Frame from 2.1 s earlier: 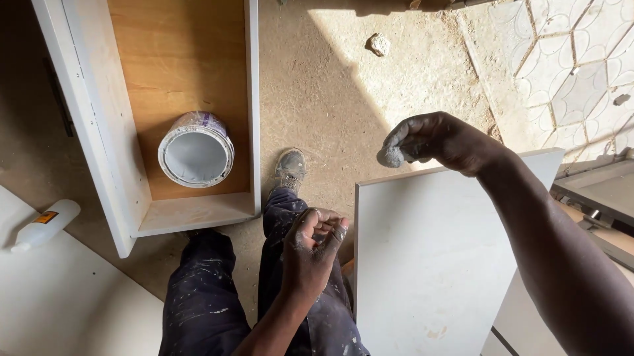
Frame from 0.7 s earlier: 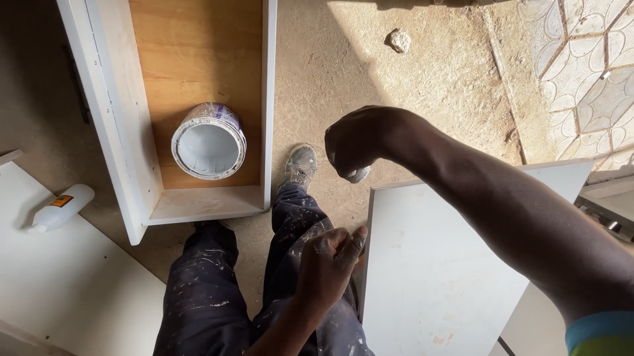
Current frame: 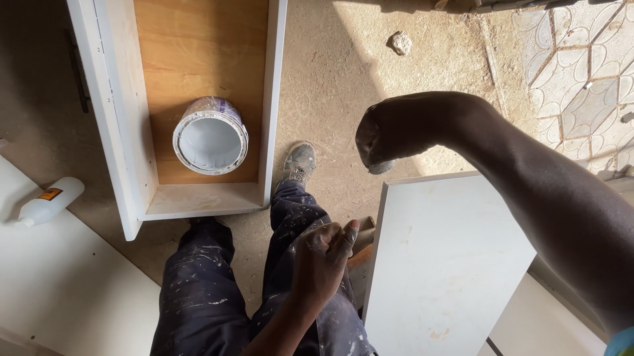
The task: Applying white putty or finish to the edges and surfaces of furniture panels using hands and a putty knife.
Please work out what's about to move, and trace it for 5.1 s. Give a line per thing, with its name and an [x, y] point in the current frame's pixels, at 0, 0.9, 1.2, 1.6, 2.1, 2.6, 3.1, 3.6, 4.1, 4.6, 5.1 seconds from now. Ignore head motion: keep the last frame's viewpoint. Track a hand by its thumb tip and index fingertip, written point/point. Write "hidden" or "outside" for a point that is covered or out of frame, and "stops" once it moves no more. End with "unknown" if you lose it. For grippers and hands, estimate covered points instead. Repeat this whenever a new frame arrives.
putty-soaked cloth wad: [379, 165] [412, 178] [510, 161] [398, 171] [566, 154] [557, 156] [527, 160] [622, 142] [536, 160] [592, 137] [494, 158]
left hand: [355, 224]/[335, 258] [474, 261]/[461, 255] [462, 252]/[450, 245] [487, 249]/[472, 243] [520, 238]/[509, 235] [516, 228]/[506, 228] [511, 223]/[510, 223] [508, 222]/[505, 222] [508, 226]/[501, 222] [509, 228]/[500, 222] [505, 224]/[504, 226]
right hand: [380, 167]/[377, 173] [417, 173]/[416, 179] [524, 163]/[513, 166] [397, 159]/[390, 172] [570, 156]/[562, 152] [565, 157]/[548, 157] [540, 154]/[524, 165] outside/[625, 137] [546, 154]/[526, 155] [596, 139]/[586, 135] [508, 156]/[494, 162]

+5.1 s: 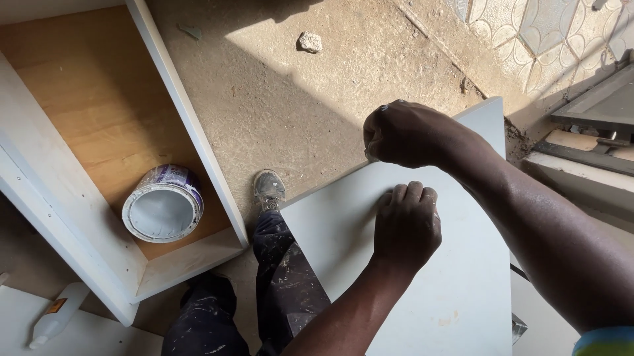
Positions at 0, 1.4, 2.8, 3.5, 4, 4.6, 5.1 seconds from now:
putty-soaked cloth wad: [371, 153] [144, 266] [163, 218] [163, 228] [153, 235] [109, 293] [93, 319]
left hand: [426, 208]/[426, 210] [170, 298]/[174, 300] [167, 289]/[173, 285] [164, 291]/[171, 285] [161, 297]/[170, 293] [133, 327]/[149, 313] [145, 339]/[159, 325]
right hand: [381, 148]/[377, 156] [129, 269]/[153, 253] [164, 216]/[164, 217] [157, 221]/[161, 221] [151, 233]/[156, 236] [106, 294]/[108, 289] [93, 321]/[88, 316]

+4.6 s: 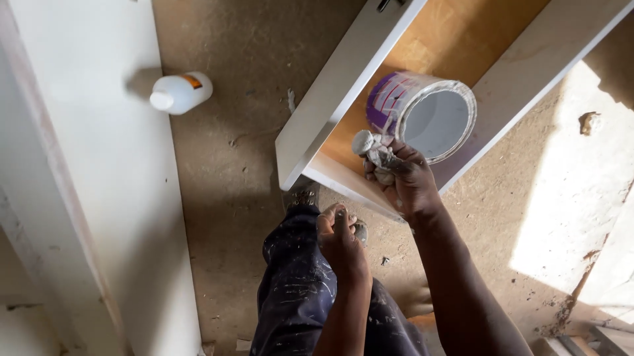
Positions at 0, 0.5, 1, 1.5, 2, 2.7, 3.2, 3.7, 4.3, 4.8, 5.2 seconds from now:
putty-soaked cloth wad: [372, 151] [325, 158] [308, 162] [272, 216] [350, 108] [367, 74] [340, 181] [421, 114] [422, 119] [417, 135] [417, 137]
left hand: [346, 211]/[343, 208] [306, 230]/[308, 224] [305, 233]/[308, 228] [295, 237]/[310, 228] [312, 218]/[332, 212] [306, 218]/[330, 211] [350, 219]/[358, 216] [398, 192]/[395, 190] [393, 180]/[391, 179] [391, 188]/[390, 184] [387, 179]/[386, 176]
right hand: [375, 150]/[371, 146] [322, 160]/[325, 150] [310, 153]/[312, 147] [274, 225]/[283, 220] [343, 110]/[345, 108] [342, 109]/[347, 93] [336, 183]/[337, 184] [417, 120]/[421, 108] [432, 111]/[421, 118] [419, 129]/[417, 131] [420, 126]/[420, 131]

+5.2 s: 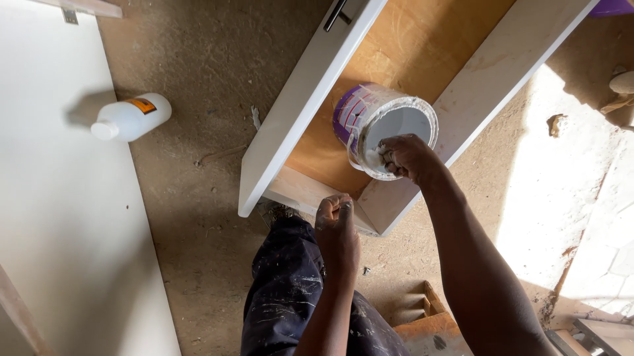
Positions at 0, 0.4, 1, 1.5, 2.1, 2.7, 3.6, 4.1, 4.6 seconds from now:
putty-soaked cloth wad: [380, 155] [411, 121] [422, 66] [435, 76] [383, 169] [395, 122] [387, 155] [381, 163] [381, 162]
left hand: [348, 203]/[349, 199] [362, 162]/[363, 160] [361, 124]/[360, 125] [356, 121]/[355, 123] [335, 140]/[332, 155] [355, 151]/[356, 158] [333, 158]/[336, 160] stops
right hand: [383, 144]/[383, 149] [415, 106]/[410, 101] [426, 64]/[416, 54] [435, 77]/[426, 67] [388, 169]/[385, 175] [390, 123]/[393, 125] [392, 160]/[386, 156] [385, 151]/[386, 157] [384, 146]/[386, 156]

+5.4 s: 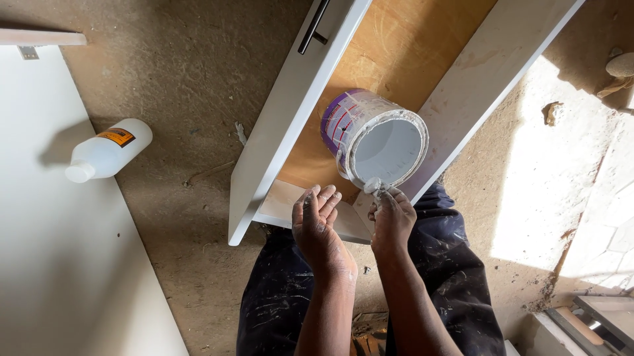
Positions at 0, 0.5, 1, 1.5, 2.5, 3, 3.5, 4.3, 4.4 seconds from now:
putty-soaked cloth wad: [376, 190] [391, 191] [398, 141] [420, 48] outside outside outside outside outside
left hand: [309, 193]/[317, 186] [309, 190]/[317, 184] [322, 175]/[331, 168] [352, 134]/[364, 126] [383, 88]/[391, 79] [386, 87]/[393, 82] [359, 103]/[370, 101] [418, 49]/[414, 50] [440, 19]/[429, 24]
right hand: [377, 191]/[380, 193] [393, 184]/[385, 187] [405, 131]/[401, 133] [433, 43]/[423, 35] outside outside outside outside outside

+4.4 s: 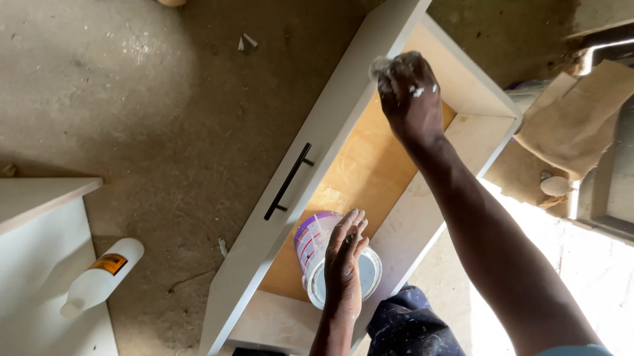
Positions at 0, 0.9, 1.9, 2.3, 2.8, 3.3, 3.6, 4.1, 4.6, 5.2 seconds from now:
putty-soaked cloth wad: [382, 71] hidden [335, 353] outside outside outside outside outside outside hidden
left hand: [353, 227]/[357, 210] [343, 237]/[351, 224] [268, 346]/[277, 338] outside/[301, 351] outside/[308, 352] outside outside outside outside unknown

